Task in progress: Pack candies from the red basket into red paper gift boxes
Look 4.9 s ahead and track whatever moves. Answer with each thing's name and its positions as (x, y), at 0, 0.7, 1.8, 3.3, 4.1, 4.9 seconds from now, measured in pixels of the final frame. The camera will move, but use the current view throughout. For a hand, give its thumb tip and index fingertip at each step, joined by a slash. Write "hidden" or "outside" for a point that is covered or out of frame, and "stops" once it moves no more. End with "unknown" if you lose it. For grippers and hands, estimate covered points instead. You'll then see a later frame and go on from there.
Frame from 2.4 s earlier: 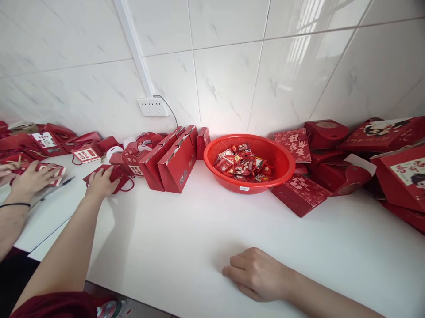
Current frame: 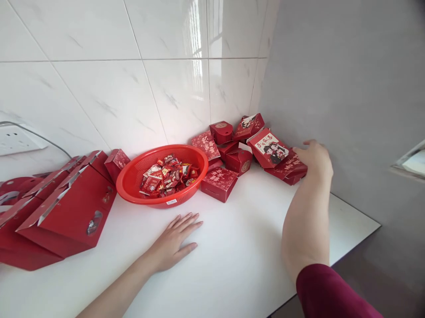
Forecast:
small red gift box with rounded flaps: (238, 158) (243, 163) (168, 260) (172, 254) (180, 259) (179, 253)
red gift box with couple illustration: (269, 148) (270, 146) (252, 161) stops
left hand: (196, 244)/(204, 223) (195, 247)/(203, 225) (158, 248)/(155, 254) (158, 243)/(151, 247) (171, 271)/(169, 260) (172, 274)/(160, 284)

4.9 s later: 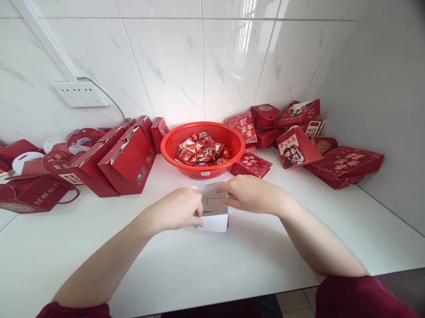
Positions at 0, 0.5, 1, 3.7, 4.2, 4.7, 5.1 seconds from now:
small red gift box with rounded flaps: (213, 210) (221, 224) (222, 209) (209, 197) stops
left hand: (207, 224)/(197, 229) (211, 239)/(198, 243) (226, 219)/(220, 184) (204, 216)/(201, 177) stops
right hand: (224, 199)/(221, 197) (220, 196)/(219, 198) (215, 183)/(216, 189) (191, 147)/(191, 144) (190, 163)/(188, 152) (179, 157)/(184, 154) (185, 150)/(184, 145)

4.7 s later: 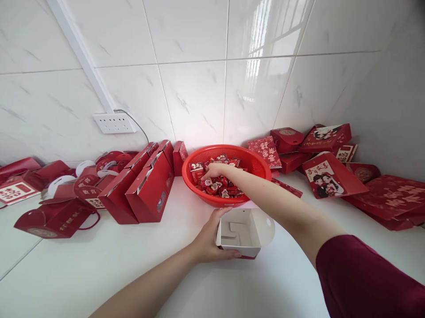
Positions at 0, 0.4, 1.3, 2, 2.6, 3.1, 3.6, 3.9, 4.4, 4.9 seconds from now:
small red gift box with rounded flaps: (240, 233) (239, 233) (240, 232) (241, 231) (240, 230) (244, 236) (244, 240) stops
flat red candy packet: hidden hidden (237, 174) (239, 169) (248, 172) (264, 177) (243, 232) (240, 244) stops
left hand: (238, 260)/(231, 208) (238, 258)/(230, 208) (239, 254)/(231, 208) (240, 253)/(230, 207) (240, 252)/(230, 206) (242, 261)/(230, 207) (243, 263)/(232, 206) (243, 262)/(234, 209) (243, 267)/(234, 211) (242, 270)/(236, 212)
right hand: (202, 181)/(206, 177) (210, 175)/(209, 169) (236, 183)/(232, 176) (243, 172)/(240, 172) (260, 183)/(251, 173) (298, 185)/(281, 176) (274, 227)/(259, 241) (264, 222)/(255, 232) (230, 196)/(216, 201) (221, 191)/(206, 180)

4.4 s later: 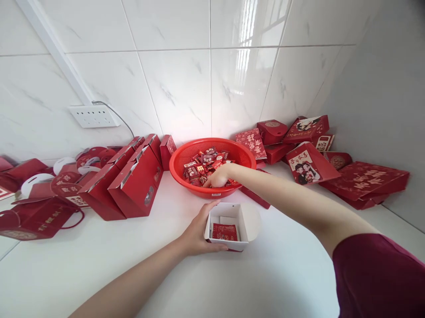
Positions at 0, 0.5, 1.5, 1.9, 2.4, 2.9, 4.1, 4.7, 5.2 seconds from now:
small orange-red candy with gold lettering: hidden hidden hidden (218, 168) (229, 177) (231, 188) (233, 196) (226, 225) (226, 225)
right hand: (216, 188)/(202, 194) (208, 185)/(194, 175) (211, 191)/(203, 194) (222, 171)/(217, 171) (240, 178)/(233, 183) (248, 189)/(232, 185) (247, 187)/(241, 190) (227, 155)/(221, 154) (212, 153)/(214, 152)

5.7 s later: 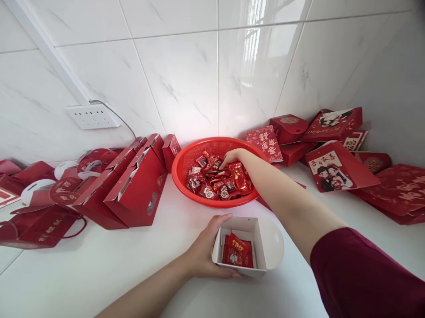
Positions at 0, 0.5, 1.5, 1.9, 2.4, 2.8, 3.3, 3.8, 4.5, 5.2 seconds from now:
small red gift box with rounded flaps: (241, 246) (241, 246) (241, 247) (242, 246) (241, 247) (244, 249) (248, 250) (247, 249) (259, 257) (247, 249)
red and white wrapped candy: hidden hidden hidden (217, 163) (241, 206) (270, 209) (254, 240) (254, 240) hidden hidden
left hand: (237, 283)/(232, 215) (237, 282)/(231, 216) (240, 280)/(231, 215) (239, 280)/(231, 215) (240, 275)/(232, 214) (243, 279)/(232, 220) (241, 277)/(223, 207) (209, 228)/(226, 220) (244, 301)/(250, 258) (225, 234)/(237, 217)

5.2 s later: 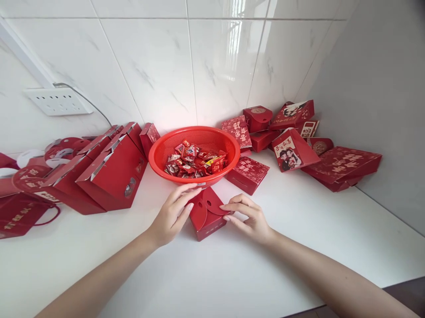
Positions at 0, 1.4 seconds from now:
small red gift box with rounded flaps: (208, 215) (88, 262)
left hand: (190, 205)/(201, 190) (92, 264)/(104, 229)
right hand: (227, 218)/(221, 208) (220, 251)/(204, 242)

